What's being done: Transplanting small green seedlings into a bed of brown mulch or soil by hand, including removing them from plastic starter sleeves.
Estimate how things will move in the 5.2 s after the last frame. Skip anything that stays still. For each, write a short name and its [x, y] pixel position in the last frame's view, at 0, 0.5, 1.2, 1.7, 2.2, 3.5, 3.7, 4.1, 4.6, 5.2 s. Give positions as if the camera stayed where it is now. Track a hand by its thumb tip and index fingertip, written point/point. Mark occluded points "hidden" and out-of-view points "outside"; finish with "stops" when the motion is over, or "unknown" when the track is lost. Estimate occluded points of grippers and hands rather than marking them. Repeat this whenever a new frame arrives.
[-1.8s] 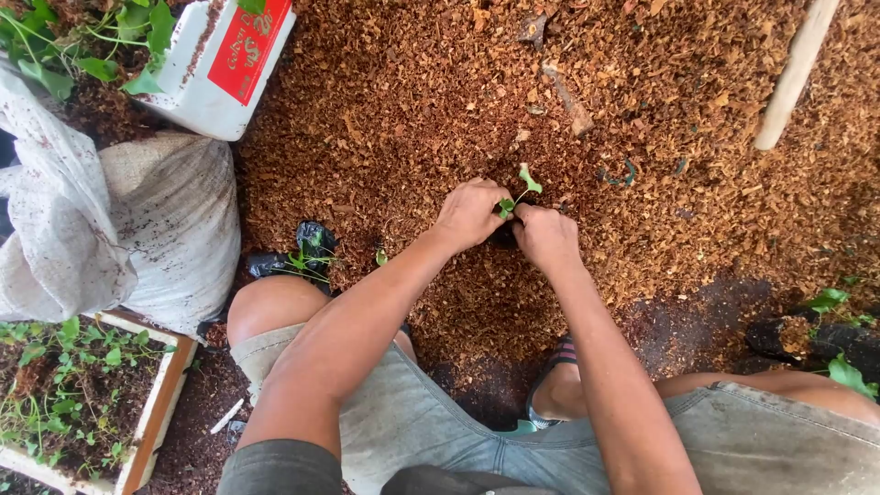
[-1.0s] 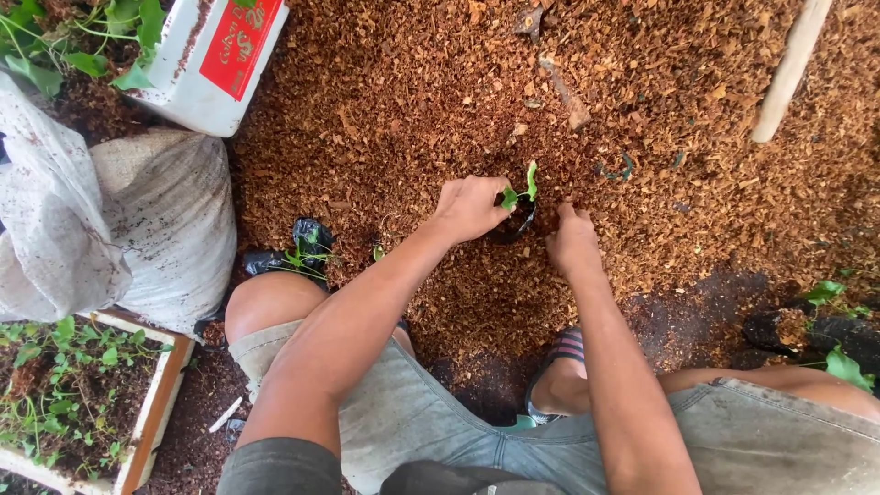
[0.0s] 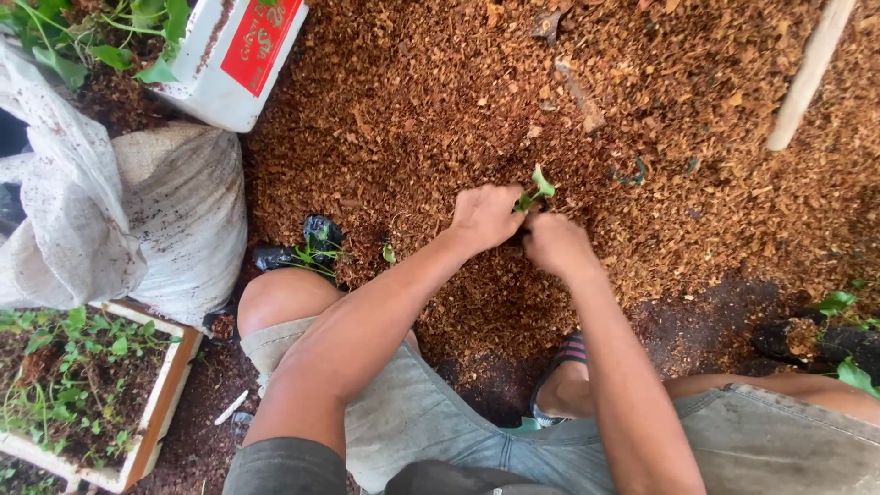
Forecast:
small green seedling: [533, 193] [538, 204] [555, 253] [547, 220] [535, 192] [528, 221] [529, 221] [535, 230] [534, 216] [533, 199]
left hand: [515, 214]/[506, 216] [519, 224]/[511, 222] [518, 239]/[534, 233] [513, 219]/[521, 212] [512, 208]/[505, 211] [507, 237]/[510, 230] [510, 233]/[513, 220] [509, 235]/[517, 220] [515, 222]/[521, 213] [517, 222]/[516, 209]
right hand: [536, 243]/[535, 237] [573, 205]/[572, 186] [527, 201]/[515, 199] [584, 167]/[560, 171] [552, 245]/[559, 235] [547, 219]/[536, 204] [532, 256]/[547, 224] [555, 224]/[561, 207] [542, 231]/[540, 221] [549, 236]/[549, 224]

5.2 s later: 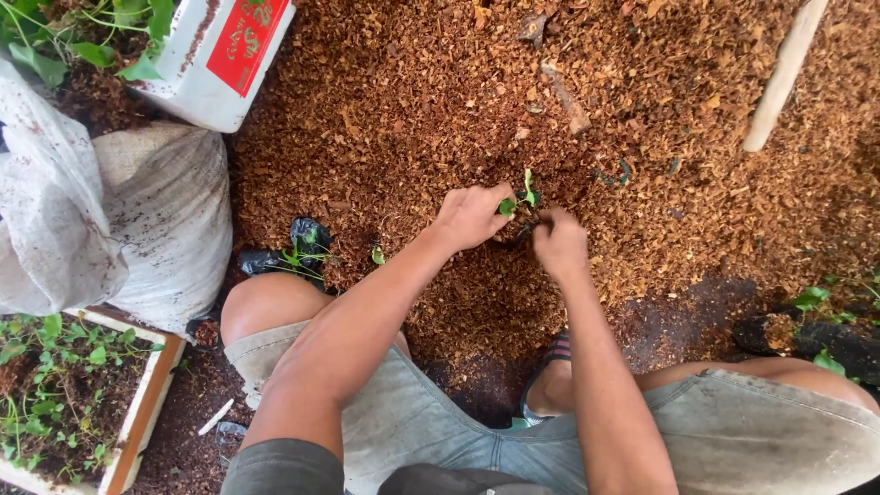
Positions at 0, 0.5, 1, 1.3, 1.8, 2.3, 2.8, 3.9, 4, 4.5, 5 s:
small green seedling: [520, 197] [522, 193] [525, 197] [525, 195] [525, 195] [532, 198] [527, 194] [533, 197] [533, 199] [528, 252] [526, 207]
left hand: [505, 219]/[504, 206] [508, 212]/[505, 208] [506, 219]/[508, 208] [497, 220]/[512, 196] [500, 207]/[500, 207] [494, 222]/[494, 205] [498, 234]/[498, 226] [514, 227]/[510, 203] [511, 222]/[514, 205] [505, 235]/[505, 234] [501, 215]/[515, 203]
right hand: [536, 233]/[536, 221] [542, 233]/[547, 226] [519, 234]/[520, 228] [529, 230]/[525, 222] [527, 223]/[519, 215] [528, 222]/[521, 217] [532, 227]/[524, 223] [545, 253]/[553, 231] [543, 256]/[547, 236] [545, 218]/[523, 195] [546, 193]/[535, 173]

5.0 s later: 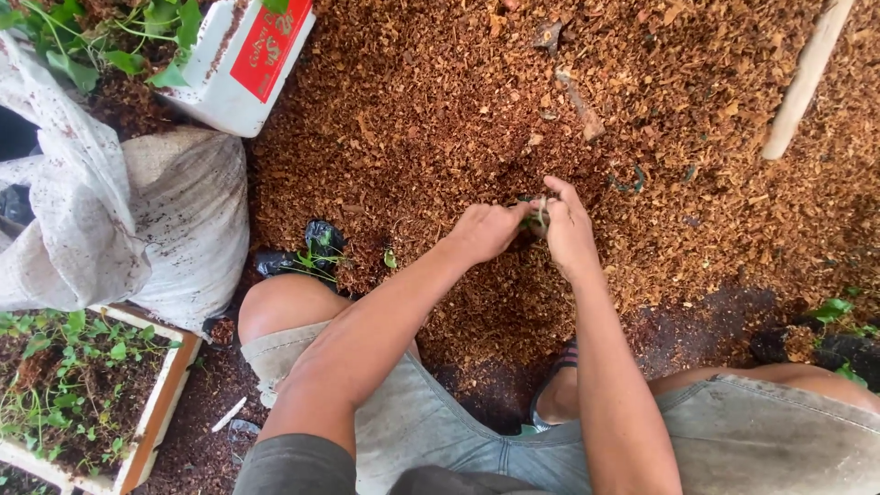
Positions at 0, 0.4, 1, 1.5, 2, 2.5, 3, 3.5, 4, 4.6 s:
small green seedling: [535, 214] [529, 204] [527, 200] [533, 223] [540, 241] [540, 258] [532, 208] [536, 214] [530, 227] [527, 216]
left hand: [510, 221]/[524, 210] [512, 223]/[518, 213] [512, 218]/[512, 215] [516, 231]/[522, 226] [515, 233]/[523, 226] [517, 235]/[524, 236] [508, 219]/[516, 204] [502, 230]/[518, 205] [512, 234]/[517, 221] [510, 230]/[510, 214]
right hand: [554, 201]/[543, 180] [568, 221]/[565, 209] [536, 233]/[540, 219] [541, 223]/[533, 206] [542, 254]/[547, 240] [545, 218]/[524, 198] [533, 236]/[532, 229] [553, 230]/[557, 224] [550, 243]/[556, 234] [548, 227]/[546, 215]

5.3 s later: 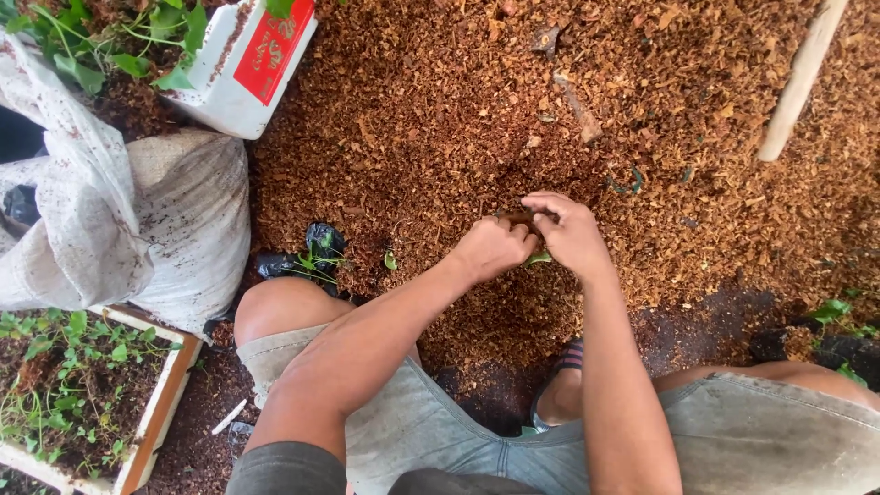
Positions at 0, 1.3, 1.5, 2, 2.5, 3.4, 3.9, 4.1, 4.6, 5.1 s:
small green seedling: [538, 254] [528, 218] [530, 216] [534, 221] [519, 210] [537, 211] [732, 141] outside outside [774, 422]
black plastic seedling sleeve: [521, 227] [518, 237] [519, 235] [521, 240] [523, 235] [525, 233] [660, 175] [844, 192] outside [734, 401]
left hand: [510, 238]/[519, 238] [502, 222]/[513, 210] [501, 227]/[508, 219] [514, 240]/[523, 218] [514, 226]/[512, 214] [510, 224]/[513, 195] [526, 201]/[528, 186] [516, 201]/[521, 180] [495, 214]/[499, 200] [500, 227]/[506, 218]
right hand: [539, 221]/[525, 205] [529, 232]/[529, 222] [529, 234]/[534, 225] [525, 261]/[541, 241] [549, 227]/[548, 219] [544, 235]/[539, 248] [713, 193]/[700, 193] outside outside [724, 421]/[710, 418]

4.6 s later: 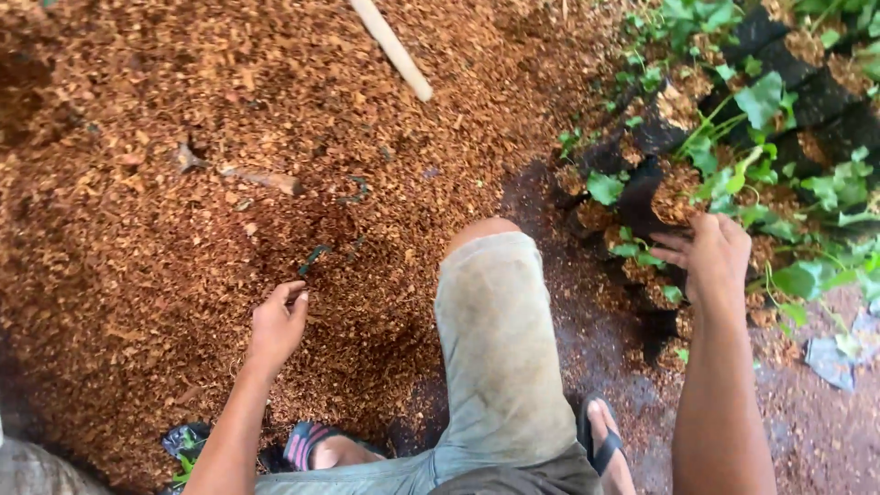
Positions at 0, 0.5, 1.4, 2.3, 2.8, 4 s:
small green seedling: [722, 186] [643, 260] [617, 201] stops
black plastic seedling sleeve: [660, 197] [600, 273] [564, 220] stops
bunch of green seedlings with roots: [187, 465] [187, 465] [187, 465] [187, 465] [200, 450] [138, 322]
left hand: [302, 300]/[303, 284] [317, 305]/[320, 292] [323, 326]/[329, 313] [165, 375]/[162, 361] [243, 419]/[216, 410] [156, 296]/[168, 270]
right hand: [699, 219]/[690, 223] [618, 287]/[613, 290] [607, 241]/[604, 250] [303, 212]/[311, 206] [258, 294]/[261, 286] [188, 301]/[168, 260]

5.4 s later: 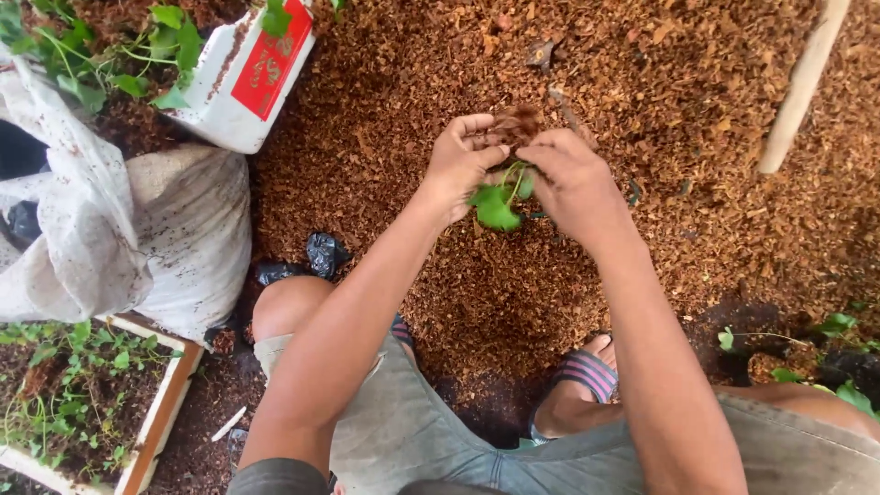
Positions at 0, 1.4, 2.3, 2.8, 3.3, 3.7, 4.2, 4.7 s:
bunch of green seedlings with roots: [505, 173] [486, 119] [480, 114] [445, 78] [467, 92] [492, 134] [507, 162] [507, 162]
left hand: [505, 150]/[486, 121] [518, 140]/[518, 141] [500, 134]/[502, 130] [480, 91]/[486, 86] [492, 115]/[495, 109] [507, 158]/[510, 150] [462, 167]/[469, 146] [355, 221]/[357, 213]
right hand: [533, 167]/[520, 153] [665, 130]/[668, 99] [834, 117]/[828, 111] [516, 146]/[529, 105] [498, 251]/[511, 227] [478, 288]/[497, 249] [543, 233]/[545, 232] [543, 233]/[553, 223]

